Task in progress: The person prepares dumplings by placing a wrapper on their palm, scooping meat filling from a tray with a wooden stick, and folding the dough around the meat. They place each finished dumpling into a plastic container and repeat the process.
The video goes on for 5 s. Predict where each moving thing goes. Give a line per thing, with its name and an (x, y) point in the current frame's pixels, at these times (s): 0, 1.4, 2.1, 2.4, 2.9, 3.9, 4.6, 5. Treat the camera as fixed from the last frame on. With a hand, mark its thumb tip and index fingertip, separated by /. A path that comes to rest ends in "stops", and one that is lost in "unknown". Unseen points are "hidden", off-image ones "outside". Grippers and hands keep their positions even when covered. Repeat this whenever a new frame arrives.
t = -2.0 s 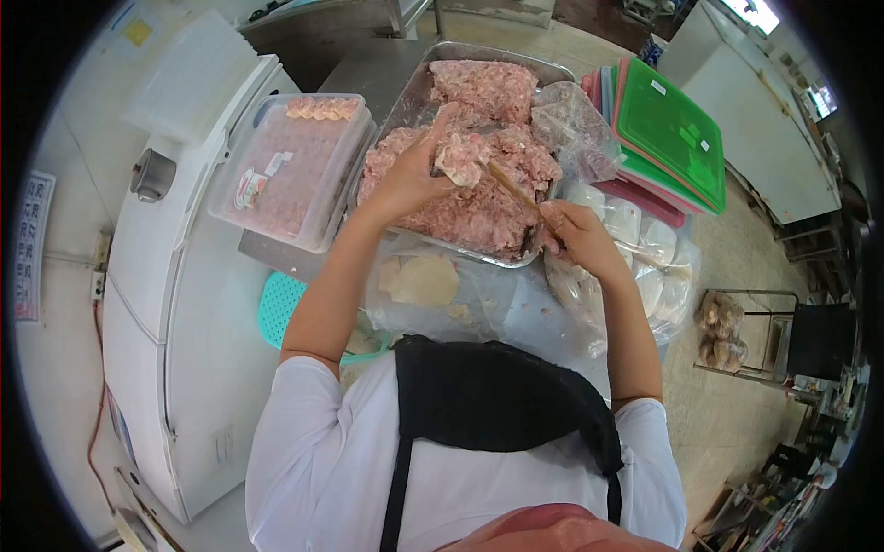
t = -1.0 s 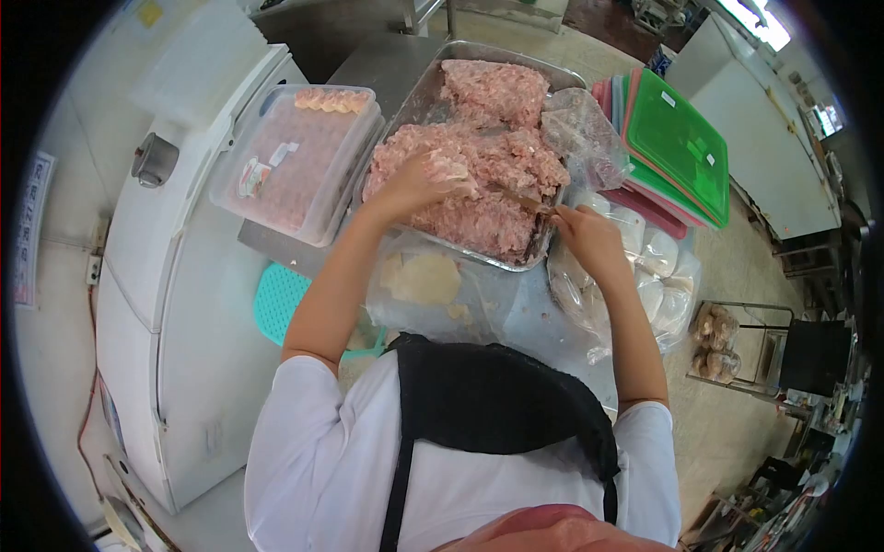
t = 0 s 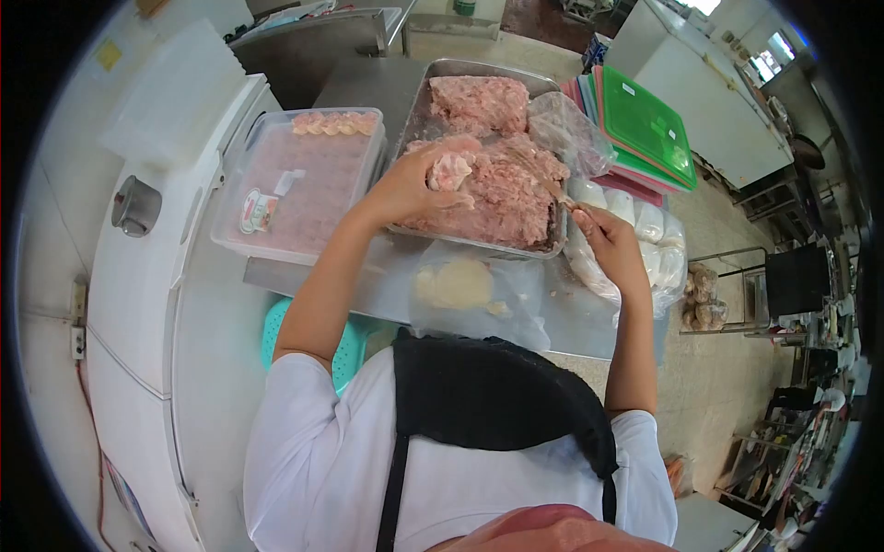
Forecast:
flat wooden stick: (544, 186) (489, 228) (457, 208) (417, 176) (439, 229) (532, 210) (505, 184) (529, 179)
dumpling wrapper with meat filling: (449, 171) (276, 131) (290, 125) stops
dumpling wrapper with meat filling: hidden hidden hidden (454, 283) (444, 284) (467, 211) (468, 161) (469, 160)
left hand: (470, 199)/(472, 157) (283, 133)/(271, 108) (304, 144)/(305, 104) (433, 293)/(446, 276) (430, 288)/(435, 275) (454, 202)/(460, 194) (422, 141)/(471, 139) (441, 134)/(472, 134)
right hand: (575, 221)/(571, 213) (498, 265)/(495, 264) (484, 238)/(491, 230) (450, 193)/(458, 196) (451, 231)/(465, 234) (544, 215)/(536, 238) (546, 215)/(542, 195) (574, 201)/(564, 185)

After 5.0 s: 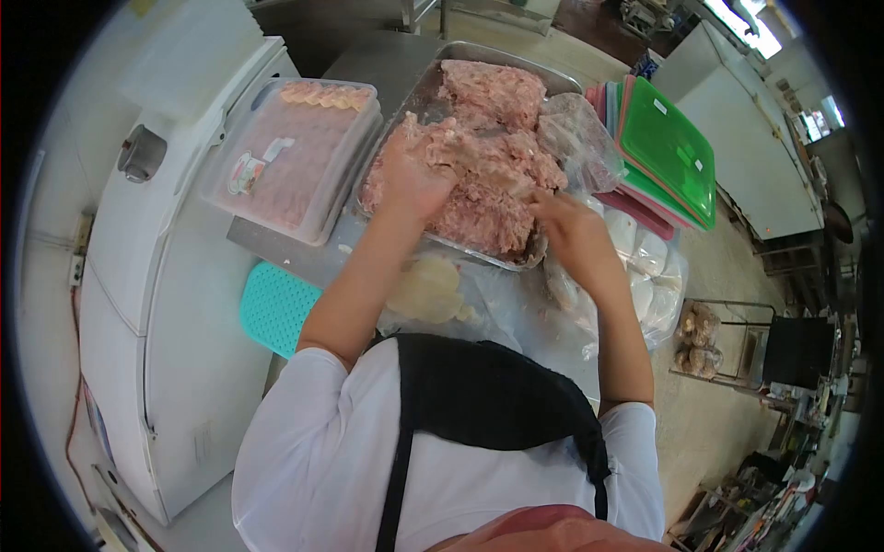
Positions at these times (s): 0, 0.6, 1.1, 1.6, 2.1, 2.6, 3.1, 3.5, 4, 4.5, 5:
flat wooden stick: (500, 182) (497, 199) (516, 202) (413, 177) (363, 161) (312, 153) (443, 198) (462, 216) (458, 188) (457, 195) (494, 244)
dumpling wrapper with meat filling: (439, 152) (468, 188) (446, 152) (371, 152) (306, 152) (264, 137) (253, 96) (274, 93) stops
dumpling wrapper with meat filling: hidden hidden hidden hidden hidden hidden hidden hidden hidden (435, 290) (426, 261)
left hand: (413, 121)/(450, 124) (471, 210)/(482, 182) (459, 188)/(464, 141) (393, 186)/(409, 151) (329, 180)/(345, 152) (291, 169)/(307, 135) (266, 98)/(263, 78) (284, 92)/(280, 62) (286, 102)/(297, 73) (432, 308)/(444, 289) (414, 255)/(425, 252)
right hand: (546, 216)/(541, 195) (536, 225)/(527, 205) (553, 235)/(558, 226) (468, 225)/(479, 205) (404, 202)/(414, 178) (337, 190)/(344, 166) (442, 249)/(449, 247) (449, 273)/(455, 264) (461, 193)/(479, 200) (467, 199)/(480, 201) (512, 243)/(522, 247)

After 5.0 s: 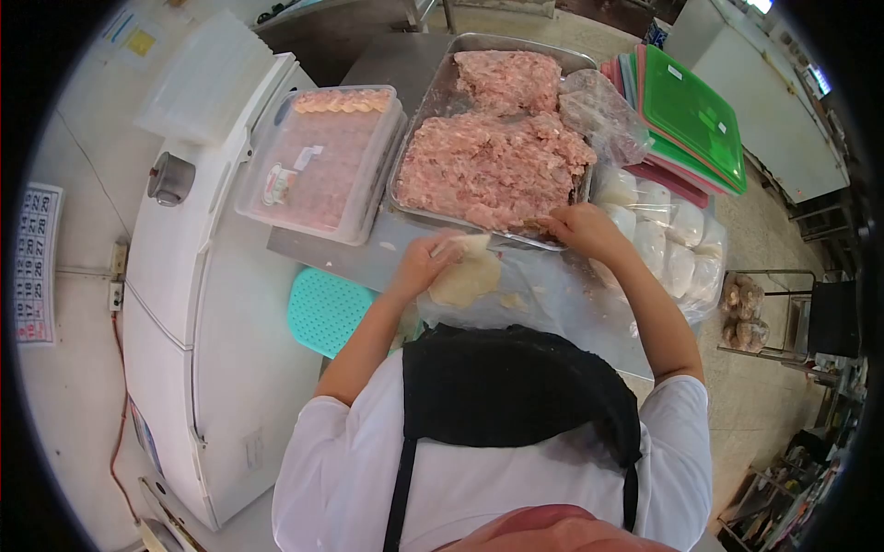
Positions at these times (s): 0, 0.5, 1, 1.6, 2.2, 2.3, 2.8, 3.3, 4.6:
flat wooden stick: (532, 225) (542, 190) (520, 211) (503, 138) (540, 172) (543, 171) (523, 176) (540, 143) (510, 162)
dumpling wrapper with meat filling: (467, 248) (436, 197) (406, 162) (466, 152) (500, 154) (509, 155) (479, 148) (485, 129) (419, 163)
left hand: (454, 243)/(464, 240) (438, 201)/(443, 187) (393, 163)/(400, 158) (425, 109)/(475, 107) (467, 109)/(506, 105) (474, 114)/(512, 114) (427, 119)/(481, 118) (504, 152)/(481, 94) (443, 193)/(441, 147)
right hand: (549, 222)/(560, 226) (555, 192)/(558, 202) (533, 209)/(535, 234) (527, 185)/(529, 180) (572, 205)/(570, 184) (573, 204)/(573, 182) (579, 204)/(572, 183) (586, 179)/(574, 182) (562, 202)/(558, 183)

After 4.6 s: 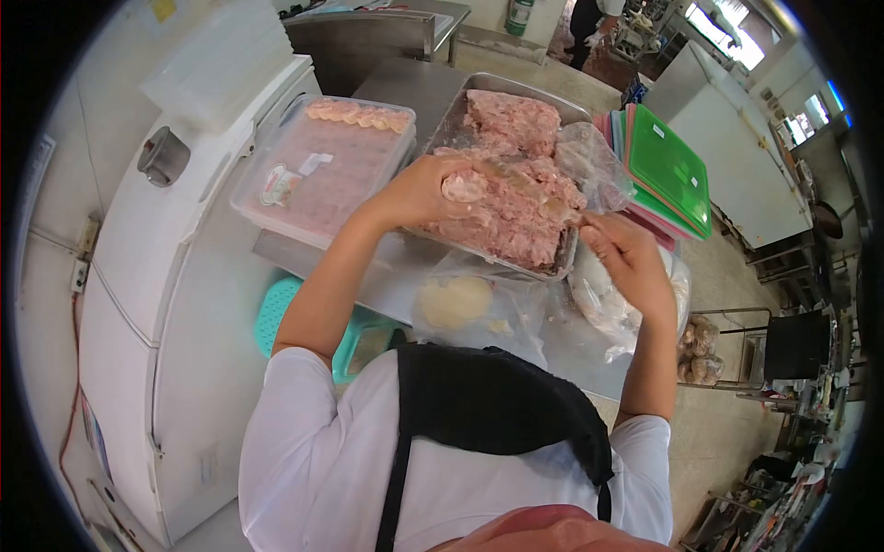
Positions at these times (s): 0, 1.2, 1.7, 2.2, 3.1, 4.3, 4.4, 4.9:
flat wooden stick: (544, 197) (507, 225) (488, 219) (545, 205) (532, 246) (521, 237) (526, 235) (525, 206)
dumpling wrapper with meat filling: (464, 185) (286, 105) hidden hidden (303, 106) stops
dumpling wrapper with meat filling: hidden hidden hidden (460, 298) (464, 294) (473, 217) (475, 212) (498, 184)
left hand: (481, 216)/(481, 175) (298, 111)/(296, 98) (297, 103)/(299, 95) (324, 124)/(328, 98) (453, 290)/(457, 286) (459, 193)/(475, 191) (462, 192)/(479, 188) (470, 156)/(494, 153)
right hand: (585, 236)/(580, 220) (495, 258)/(498, 254) (487, 255)/(489, 253) (562, 234)/(569, 238) (539, 250)/(541, 255) (507, 243)/(509, 247) (516, 243)/(515, 252) (522, 229)/(523, 228)

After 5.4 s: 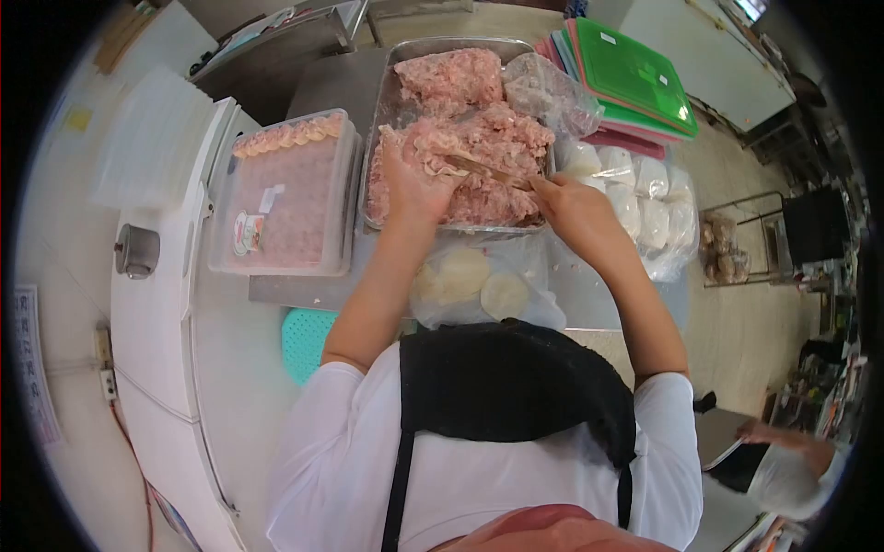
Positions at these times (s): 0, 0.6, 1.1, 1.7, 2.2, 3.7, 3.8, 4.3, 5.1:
flat wooden stick: (488, 171) (542, 178) (515, 154) (487, 189) (461, 170) (521, 208) (533, 202) (523, 164) (523, 200)
dumpling wrapper with meat filling: (435, 155) (473, 157) (440, 161) (449, 182) (384, 175) (327, 140) stops
dumpling wrapper with meat filling: (504, 295) (504, 295) (504, 295) (504, 295) (504, 295) (504, 295) (504, 295) (490, 285) (459, 218)
left hand: (386, 130)/(433, 122) (496, 167)/(476, 95) (457, 170)/(447, 149) (470, 205)/(469, 161) (397, 195)/(391, 152) (326, 152)/(324, 119) (350, 164)/(348, 134) (498, 293)/(502, 278) (457, 218)/(463, 211)
right hand: (551, 202)/(541, 182) (580, 187)/(563, 182) (556, 173)/(546, 155) (548, 214)/(535, 199) (507, 196)/(505, 178) (542, 250)/(538, 238) (552, 243)/(548, 235) (559, 171)/(567, 176) (531, 203)/(534, 210)

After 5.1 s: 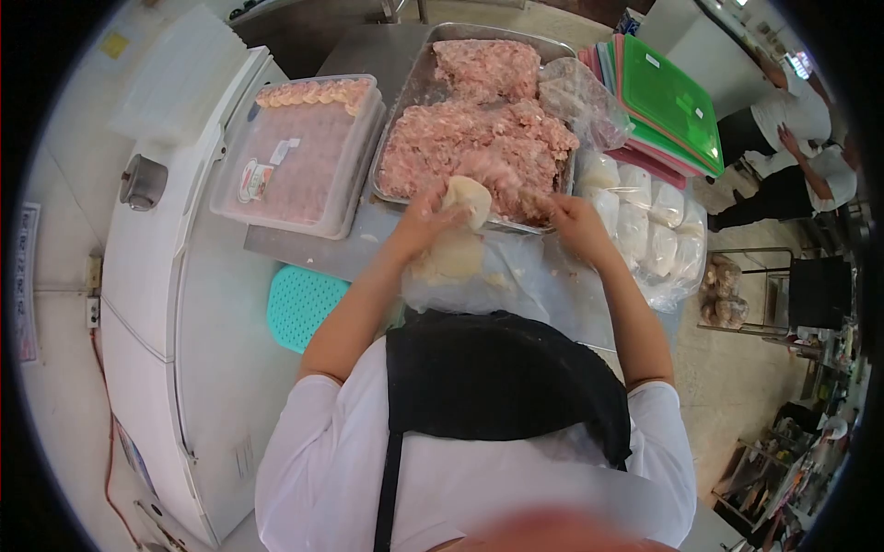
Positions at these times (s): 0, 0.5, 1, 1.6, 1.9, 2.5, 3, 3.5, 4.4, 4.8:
flat wooden stick: (535, 199) (489, 150) (466, 152) (505, 160) (520, 188) (546, 161) (462, 164) (426, 173) (530, 180) (517, 155)
dumpling wrapper with meat filling: (467, 203) (455, 133) (416, 124) (473, 148) (488, 177) (465, 164) (420, 159) (306, 149) (328, 118) (336, 107)
left hand: (465, 202)/(472, 197) (419, 104)/(447, 101) (376, 88)/(433, 98) (485, 179)/(492, 116) (490, 196)/(499, 164) (489, 187)/(477, 137) (434, 186)/(438, 140) (321, 174)/(318, 137) (346, 126)/(349, 105) (498, 290)/(503, 280)
right hand: (543, 203)/(544, 210) (498, 167)/(494, 171) (515, 191)/(517, 169) (562, 204)/(557, 190) (560, 208)/(554, 196) (588, 196)/(582, 182) (533, 192)/(534, 173) (441, 190)/(446, 176) (551, 217)/(555, 220) (544, 172)/(555, 180)

